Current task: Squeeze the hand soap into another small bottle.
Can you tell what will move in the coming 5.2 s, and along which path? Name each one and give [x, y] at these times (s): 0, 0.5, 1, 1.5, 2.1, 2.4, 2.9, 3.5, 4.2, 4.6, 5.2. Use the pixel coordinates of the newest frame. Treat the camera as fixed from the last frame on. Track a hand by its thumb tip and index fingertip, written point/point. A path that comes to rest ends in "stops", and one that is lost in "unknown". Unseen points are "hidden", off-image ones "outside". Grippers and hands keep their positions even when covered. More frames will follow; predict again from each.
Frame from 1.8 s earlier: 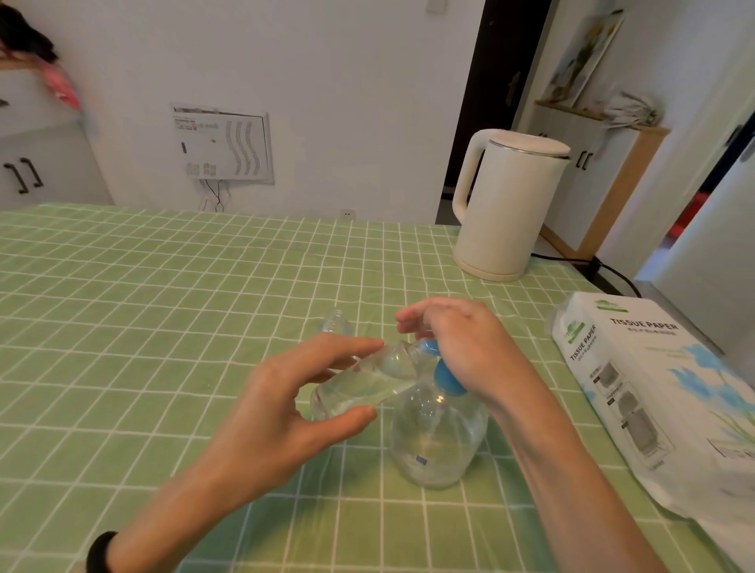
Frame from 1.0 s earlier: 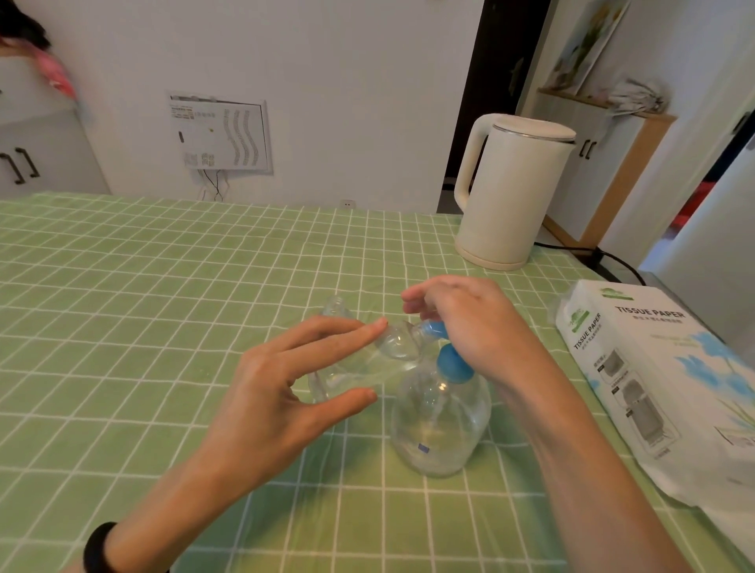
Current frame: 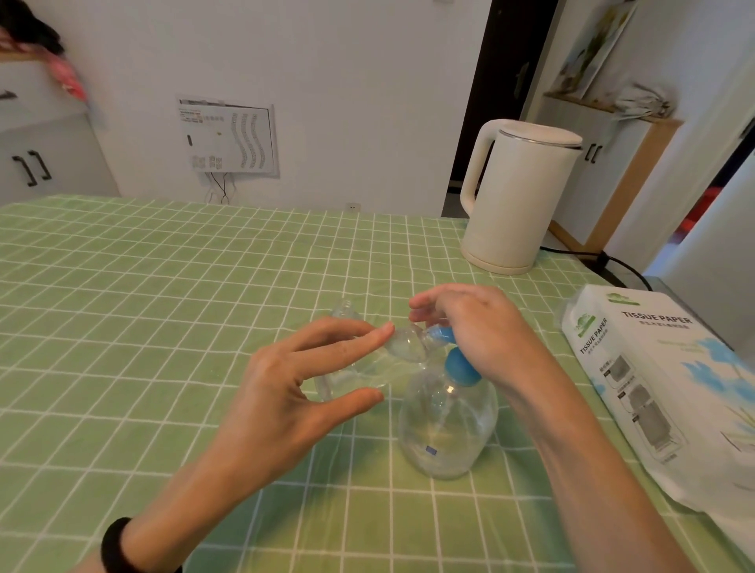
left hand: [380, 395]/[386, 322] [381, 396]/[384, 335] [379, 395]/[380, 337] [377, 396]/[376, 337] [380, 398]/[379, 333] [376, 395]/[377, 332] [377, 389]/[375, 327] [379, 394]/[379, 332] [375, 396]/[374, 332] stops
right hand: [441, 301]/[404, 303] [440, 305]/[404, 307] [437, 310]/[402, 311] [439, 307]/[404, 306] [441, 297]/[425, 309] [442, 316]/[398, 326] [449, 274]/[411, 291] [475, 307]/[420, 372] [478, 311]/[422, 370] [486, 307]/[420, 369] [486, 311]/[422, 373]

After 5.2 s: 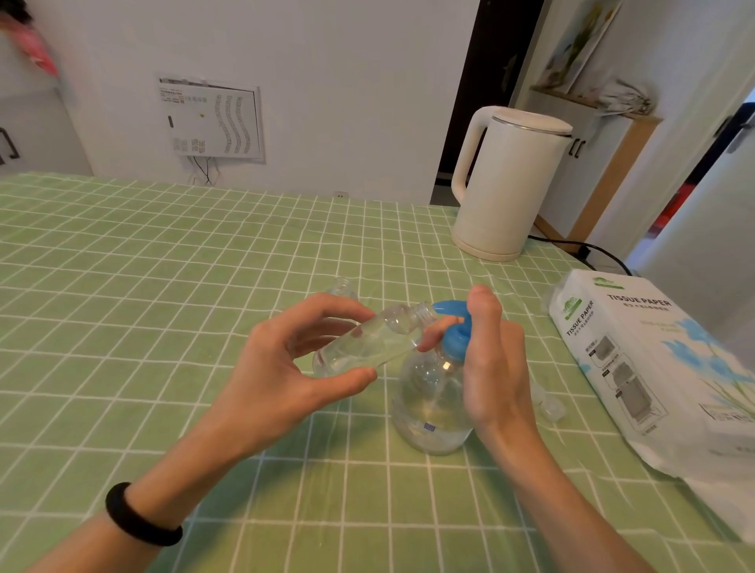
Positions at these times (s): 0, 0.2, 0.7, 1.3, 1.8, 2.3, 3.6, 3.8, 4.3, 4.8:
clear soap bottle with blue pump: [435, 392] [435, 393] [436, 393] [436, 392] [436, 392] [436, 392] [435, 392] [435, 392] [422, 347] [430, 337]
small clear bottle: [370, 341] [369, 341] [369, 340] [369, 339] [371, 340] [371, 340] [375, 345] [377, 343] [365, 367] [363, 406]
left hand: [373, 369]/[371, 306] [370, 369]/[368, 305] [373, 368]/[369, 303] [370, 368]/[367, 304] [372, 368]/[370, 306] [373, 365]/[370, 305] [378, 369]/[376, 313] [374, 370]/[371, 314] [369, 401]/[361, 328] [377, 440]/[361, 360]
right hand: [486, 286]/[421, 348] [473, 298]/[421, 348] [473, 297]/[424, 350] [485, 292]/[425, 348] [478, 291]/[430, 355] [478, 293]/[432, 357] [497, 292]/[428, 348] [486, 296]/[425, 347] [447, 263]/[413, 295] [455, 293]/[456, 278]

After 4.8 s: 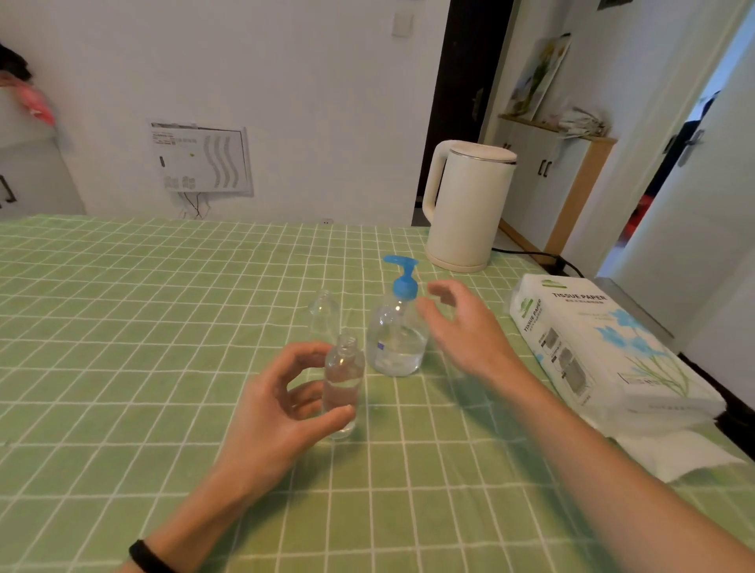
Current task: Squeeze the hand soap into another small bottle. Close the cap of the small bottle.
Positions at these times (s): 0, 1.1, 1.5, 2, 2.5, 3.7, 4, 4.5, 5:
small clear bottle: [342, 388] [340, 408] [348, 417] [349, 420] [350, 421] [351, 420] [350, 420] [352, 422] [308, 382]
small translucent bottle cap: hidden [386, 339] [393, 371] [393, 385] [390, 387] [389, 389] [389, 388] [395, 392] [321, 346]
left hand: [354, 413]/[339, 352] [348, 434]/[343, 367] [351, 445]/[349, 379] [353, 450]/[354, 385] [352, 448]/[353, 385] [355, 449]/[355, 386] [352, 449]/[354, 386] [354, 452]/[357, 386] [320, 411]/[312, 351]
right hand: [417, 296]/[420, 285] [385, 339]/[384, 324] [394, 377]/[386, 354] [385, 397]/[393, 374] [393, 389]/[388, 353] [391, 390]/[388, 345] [392, 394]/[382, 361] [388, 406]/[381, 384] [395, 388]/[389, 346]

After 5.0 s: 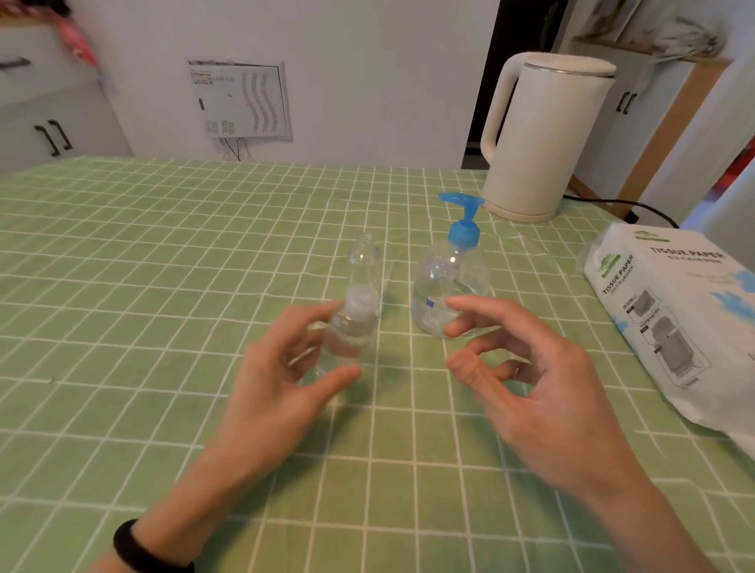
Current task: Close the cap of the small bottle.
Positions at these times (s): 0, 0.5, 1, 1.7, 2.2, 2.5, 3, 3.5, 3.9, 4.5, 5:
small clear bottle: [346, 340] [281, 310] stops
small clear bottle: [365, 267] [365, 267] [365, 267] [395, 328] [375, 373] [391, 389] [395, 394] stops
small translucent bottle cap: [362, 300] [270, 267] stops
small translucent bottle cap: hidden hidden [555, 345] [505, 318] [476, 330] [454, 347] [449, 355] [445, 355] [444, 356] stops
left hand: [359, 374]/[351, 305] [310, 330]/[265, 255] [405, 304]/[340, 234] [401, 346]/[381, 300] [395, 405]/[381, 341] [403, 425]/[403, 358] [407, 429]/[411, 361] stops
right hand: [453, 356]/[447, 304] [501, 324]/[495, 298] [547, 348]/[537, 326] [500, 323]/[500, 303] [477, 348]/[466, 314] [454, 366]/[446, 327] [442, 379]/[440, 313] [443, 376]/[440, 307] [446, 374]/[433, 324] [442, 370]/[427, 331] [441, 373]/[432, 338]

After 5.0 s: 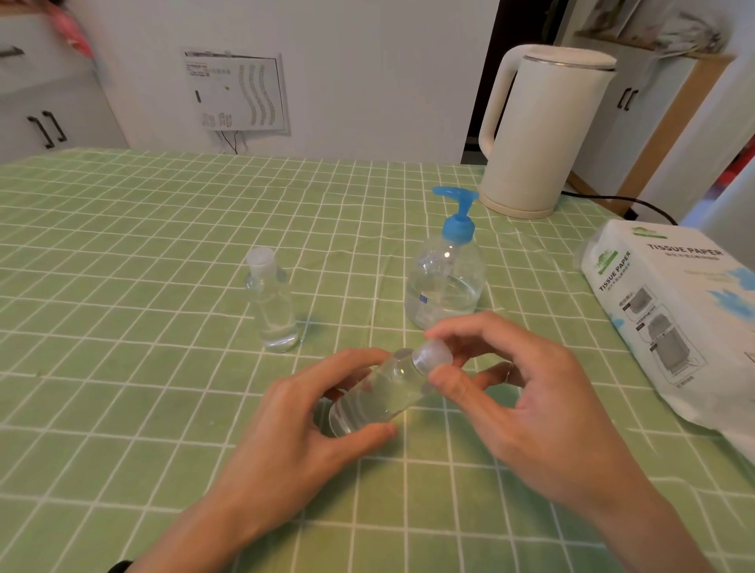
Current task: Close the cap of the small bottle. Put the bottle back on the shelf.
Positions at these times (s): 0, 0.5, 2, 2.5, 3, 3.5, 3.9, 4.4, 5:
clear soap bottle with blue pump: [446, 278] [446, 278] [446, 278] [445, 281] [442, 278] [443, 275] [418, 455] hidden hidden
small clear bottle: [271, 305] [271, 305] [271, 305] [270, 313] [275, 317] [273, 318] [188, 506] hidden hidden
small clear bottle: [382, 393] [378, 389] [218, 332] [223, 331] [225, 334] [227, 334] outside hidden hidden
small translucent bottle cap: [261, 259] [261, 259] [261, 259] [261, 267] [270, 269] [268, 271] [136, 402] hidden hidden
small translucent bottle cap: [433, 358] [435, 361] [206, 284] [209, 284] [217, 285] [216, 285] outside hidden hidden
left hand: [397, 430]/[398, 358] [385, 429]/[390, 358] [263, 363]/[236, 291] [281, 349]/[269, 313] [283, 353]/[276, 323] [279, 355]/[271, 327] outside/[168, 498] unknown
right hand: [432, 369]/[423, 334] [423, 371]/[424, 364] [431, 359]/[441, 315] [404, 323]/[480, 261] [401, 293]/[461, 255] [400, 295]/[449, 251] [381, 567]/[406, 371] unknown

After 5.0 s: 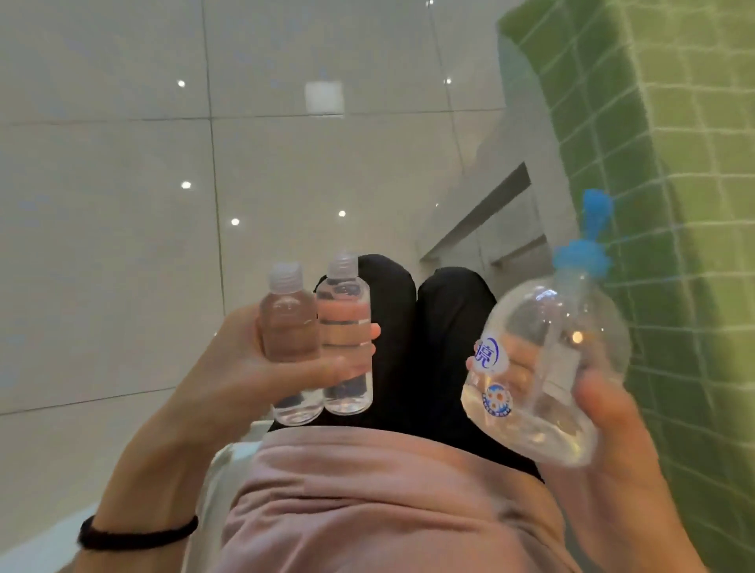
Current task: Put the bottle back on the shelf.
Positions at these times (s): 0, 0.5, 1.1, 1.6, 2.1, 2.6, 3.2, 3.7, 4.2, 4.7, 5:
clear soap bottle with blue pump: [549, 360] [634, 77] hidden hidden hidden hidden outside outside outside outside outside
small clear bottle: [346, 343] [344, 111] hidden hidden hidden outside outside outside outside outside outside
small clear bottle: [291, 354] [243, 127] hidden hidden hidden hidden outside outside outside outside outside
small translucent bottle cap: [342, 266] outside hidden hidden hidden hidden outside outside outside outside outside
small translucent bottle cap: [285, 278] [236, 19] hidden hidden hidden outside outside outside outside outside outside
left hand: [355, 374]/[359, 315] [353, 140]/[346, 111] unknown
right hand: [580, 418]/[516, 321] [620, 99]/[562, 100] unknown

